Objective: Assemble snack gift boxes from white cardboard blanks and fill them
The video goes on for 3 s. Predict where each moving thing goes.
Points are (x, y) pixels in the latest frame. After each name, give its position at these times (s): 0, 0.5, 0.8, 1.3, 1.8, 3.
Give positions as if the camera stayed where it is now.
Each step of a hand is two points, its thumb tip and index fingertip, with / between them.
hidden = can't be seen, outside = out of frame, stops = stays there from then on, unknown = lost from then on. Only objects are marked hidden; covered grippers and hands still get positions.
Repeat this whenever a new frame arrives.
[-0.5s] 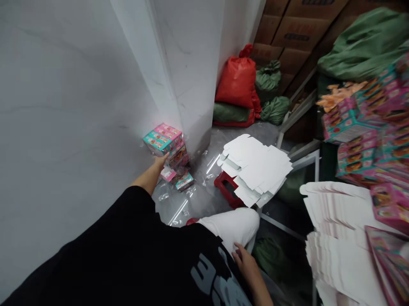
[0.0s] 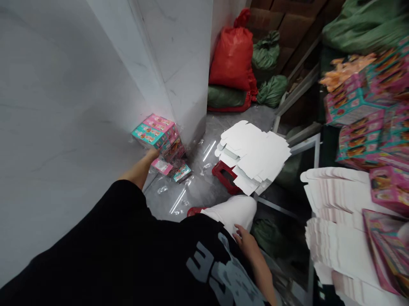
plastic-wrapped pack of pink and teal snack boxes: (170, 133) (190, 135) (203, 135) (262, 188) (279, 198) (222, 100)
right hand: (235, 234)/(233, 226) (234, 233)/(232, 224) (234, 237)/(232, 227) (345, 255)/(302, 214) (330, 257)/(336, 223) (244, 146)/(248, 142)

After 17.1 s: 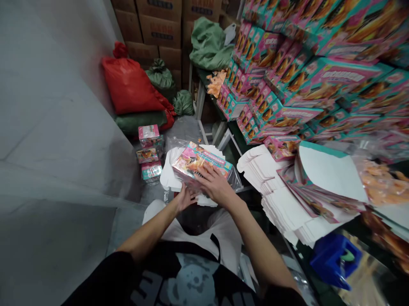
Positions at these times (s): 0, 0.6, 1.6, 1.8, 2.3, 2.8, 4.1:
plastic-wrapped pack of pink and teal snack boxes: (202, 167) (211, 170) (208, 170) (209, 170) (206, 168) (207, 169) (203, 169)
left hand: (185, 179)/(197, 186) (208, 171)/(209, 170) (210, 165)/(210, 167) (210, 168)/(212, 166) (201, 151)/(203, 148) (186, 150)/(184, 148) (183, 152)/(180, 151)
right hand: (202, 186)/(192, 177) (226, 169)/(223, 166) (209, 167)/(213, 159) (210, 169)/(212, 167) (218, 162)/(220, 153) (190, 148)/(188, 142) (185, 148)/(182, 148)

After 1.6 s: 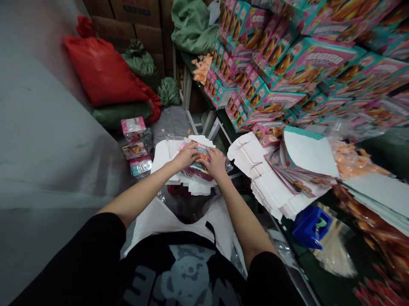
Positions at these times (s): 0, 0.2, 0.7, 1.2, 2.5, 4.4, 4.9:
left hand: (200, 155)/(201, 157) (201, 159)/(202, 156) (191, 142)/(193, 138) (175, 141)/(173, 140) (172, 144)/(168, 143) (160, 145)/(162, 146) (165, 144)/(170, 142)
right hand: (200, 157)/(204, 149) (201, 159)/(203, 158) (209, 152)/(210, 143) (179, 140)/(176, 133) (174, 140)/(170, 140) (179, 148)/(176, 147) (174, 151)/(173, 150)

